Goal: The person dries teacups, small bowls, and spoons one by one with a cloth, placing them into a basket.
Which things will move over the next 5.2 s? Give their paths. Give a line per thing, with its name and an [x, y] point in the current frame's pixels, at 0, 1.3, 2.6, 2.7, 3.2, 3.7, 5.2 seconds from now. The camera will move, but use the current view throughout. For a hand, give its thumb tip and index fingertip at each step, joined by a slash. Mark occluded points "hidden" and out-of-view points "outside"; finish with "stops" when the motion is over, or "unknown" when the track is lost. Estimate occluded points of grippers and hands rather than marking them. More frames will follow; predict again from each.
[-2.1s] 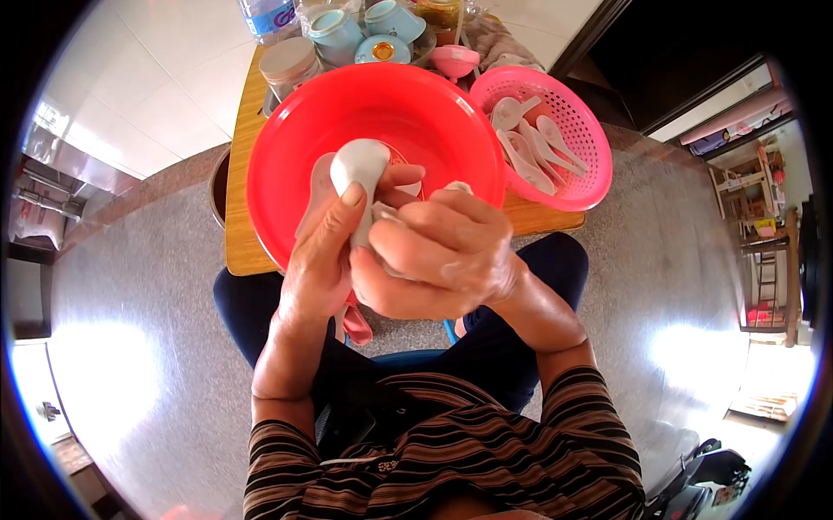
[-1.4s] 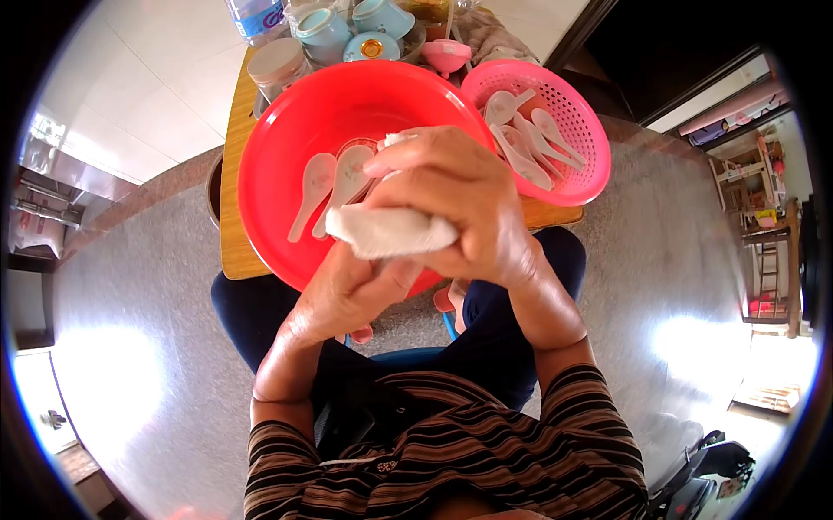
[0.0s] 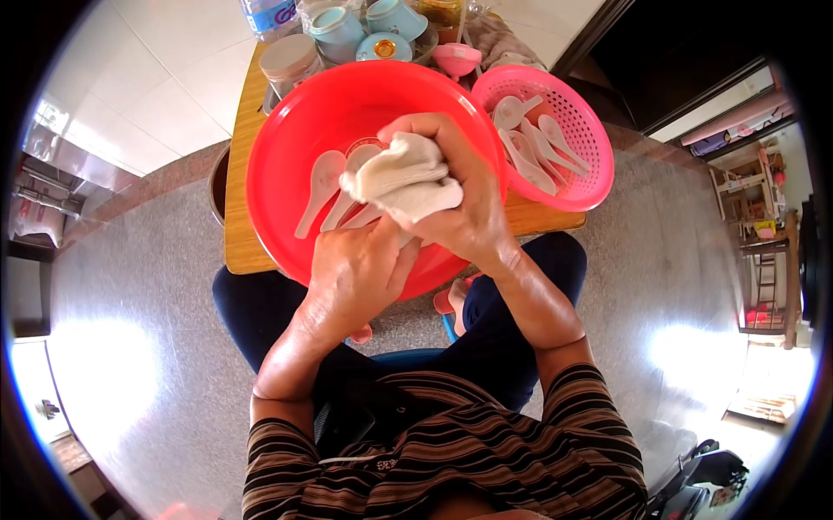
white drying cloth: [404, 179] [457, 130] [425, 162] [428, 168] [431, 167] [418, 173] [427, 162]
white ceramic soup spoon: hidden [395, 181] [393, 197] [394, 200] [391, 196] stops
left hand: [413, 242]/[406, 217] [391, 198]/[399, 172] [397, 225]/[397, 201] [402, 219]/[401, 190] [401, 223]/[401, 192] [401, 218]/[399, 195] [402, 216]/[394, 186]
right hand: [390, 203]/[391, 132] [464, 132]/[437, 107] [411, 176]/[409, 145] [414, 177]/[415, 150] [412, 165]/[414, 139] [407, 177]/[412, 142] [409, 184]/[415, 134]

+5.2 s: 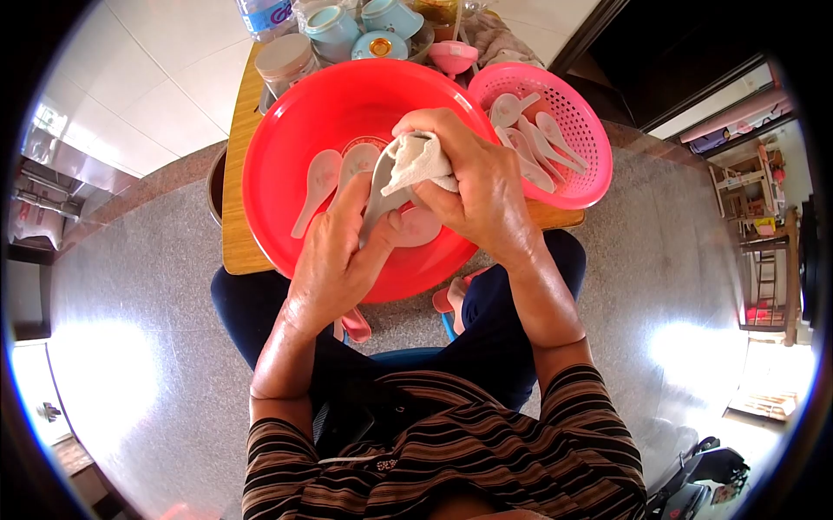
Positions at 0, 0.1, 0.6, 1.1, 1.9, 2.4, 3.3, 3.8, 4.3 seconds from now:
white drying cloth: [420, 161] [417, 161] [581, 111] [518, 140] [537, 124] [388, 260] [418, 159] [388, 181] [437, 138]
white ceramic soup spoon: [383, 191] [378, 193] [339, 176] [340, 178] [348, 180] stops
white ceramic soup spoon: [528, 165] [528, 165] [528, 165] [531, 155] [533, 144] [370, 156] [391, 192] [374, 172] [372, 172]
left hand: [397, 215]/[389, 185] [388, 210]/[381, 182] [321, 192]/[318, 170] [333, 183]/[321, 162] [332, 177]/[327, 159] [317, 171]/[379, 158] [363, 178]/[414, 217] [347, 178]/[401, 196] [396, 205]/[382, 171]
right hand: [403, 183]/[408, 133] [405, 178]/[408, 129] [580, 103]/[587, 86] [517, 152]/[518, 138] [528, 133]/[535, 120] [382, 231]/[360, 214] [410, 155]/[423, 138] [387, 194]/[388, 166] [430, 165]/[433, 121]

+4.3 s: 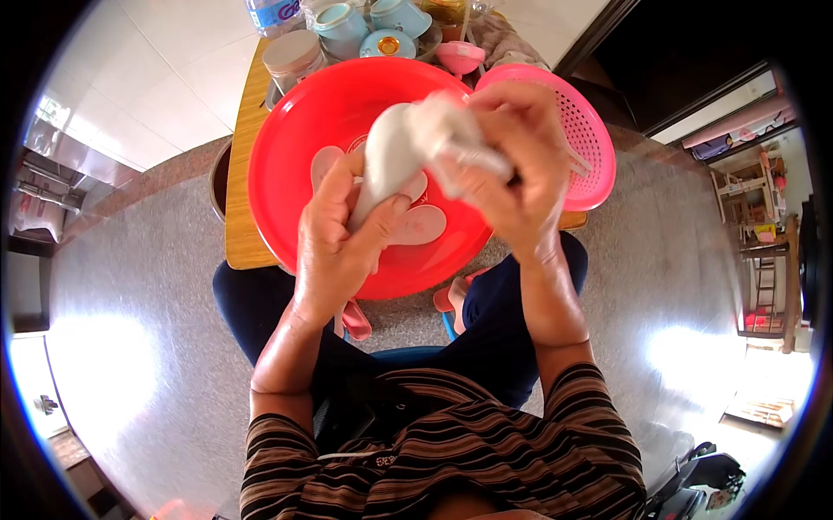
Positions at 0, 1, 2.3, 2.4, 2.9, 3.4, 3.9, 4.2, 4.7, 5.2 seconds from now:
white drying cloth: [449, 136] [448, 133] [444, 147] [397, 191] [457, 134] [445, 118] [392, 173] [397, 170] [426, 144] [424, 141]
white ceramic soup spoon: [383, 169] [425, 203] [427, 191] [425, 186] [417, 165] [390, 171] [396, 146] [397, 148] [398, 188] [398, 186]
left hand: [405, 202]/[392, 168] [429, 235]/[422, 208] [414, 217]/[414, 206] [389, 205]/[403, 186] [399, 215]/[403, 176] [382, 193]/[379, 158] [372, 203]/[372, 157] [369, 209]/[373, 161] [382, 213]/[386, 162] [381, 211]/[384, 159]
right hand: [442, 163]/[446, 120] [441, 124]/[416, 125] [435, 145]/[408, 127] [399, 189]/[381, 152] [434, 133]/[416, 104] [424, 145]/[451, 86] [390, 170]/[403, 161] [402, 161]/[413, 147] [421, 139]/[437, 129] [420, 144]/[429, 127]

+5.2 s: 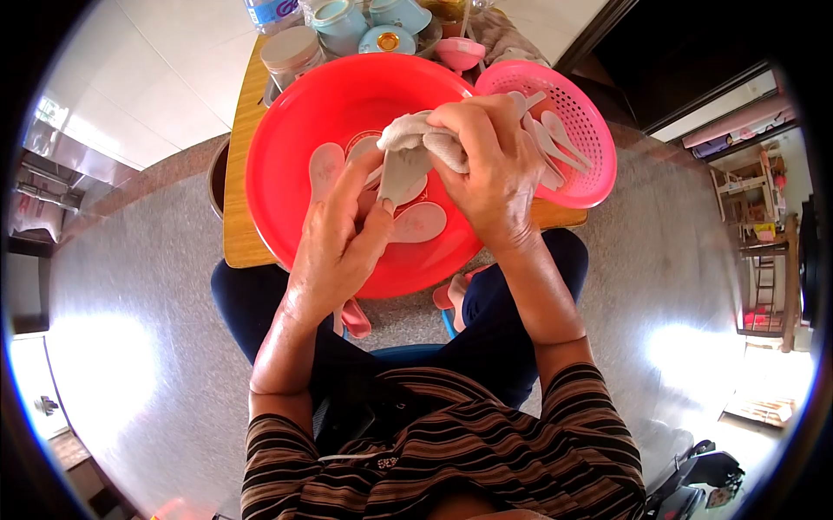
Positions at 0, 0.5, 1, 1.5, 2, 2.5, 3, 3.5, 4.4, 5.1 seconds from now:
white drying cloth: [424, 136] [426, 148] [526, 137] [543, 125] [469, 154] [459, 147] [460, 153] [420, 168] [453, 147] [444, 148]
white ceramic soup spoon: [398, 182] [389, 157] [401, 188] [394, 185] [394, 185] [394, 185] [394, 185] [394, 185] [394, 185] hidden
white ceramic soup spoon: [539, 161] [539, 161] [539, 161] [543, 141] [433, 187] [413, 189] [415, 194] [403, 172] [426, 205] [411, 211]
left hand: [380, 209]/[383, 155] [362, 193]/[368, 147] [370, 200]/[372, 177] [372, 197]/[367, 172] [427, 211]/[432, 170] [399, 190]/[433, 219] [395, 198]/[436, 228] [414, 199]/[400, 170] [426, 238]/[421, 199] [428, 229]/[424, 193]
right hand: [421, 140]/[429, 123] [412, 152]/[424, 134] [532, 138]/[534, 124] [547, 120]/[545, 108] [446, 151]/[443, 126] [427, 144]/[446, 127] [424, 144]/[443, 136] [399, 170]/[429, 97] [449, 123]/[430, 119] [431, 131]/[416, 124]

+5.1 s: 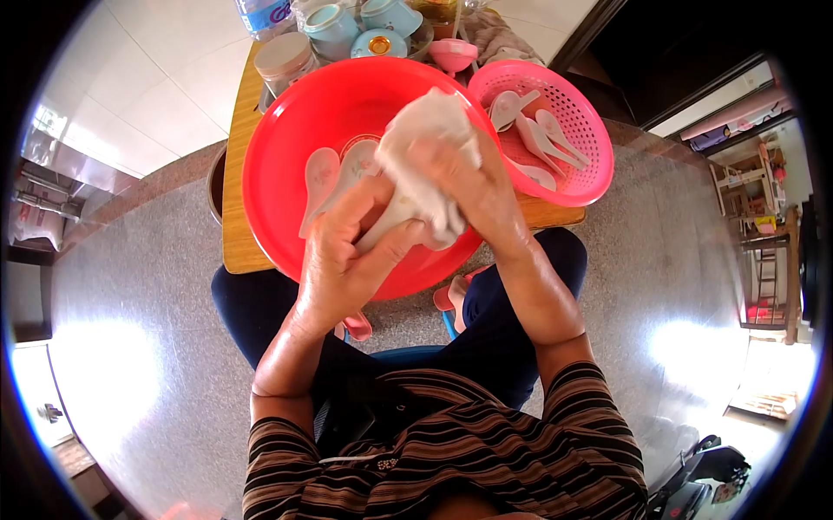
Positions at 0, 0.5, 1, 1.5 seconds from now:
white drying cloth: [432, 149] [449, 170] [447, 137] [455, 147]
white ceramic soup spoon: [397, 212] [405, 177] stops
left hand: [420, 230]/[416, 194] [406, 216]/[387, 160] [391, 211]/[392, 176] [387, 206]/[390, 173]
right hand: [419, 133]/[405, 126] [432, 157]/[415, 102] [398, 150]/[414, 126] [422, 134]/[439, 117]

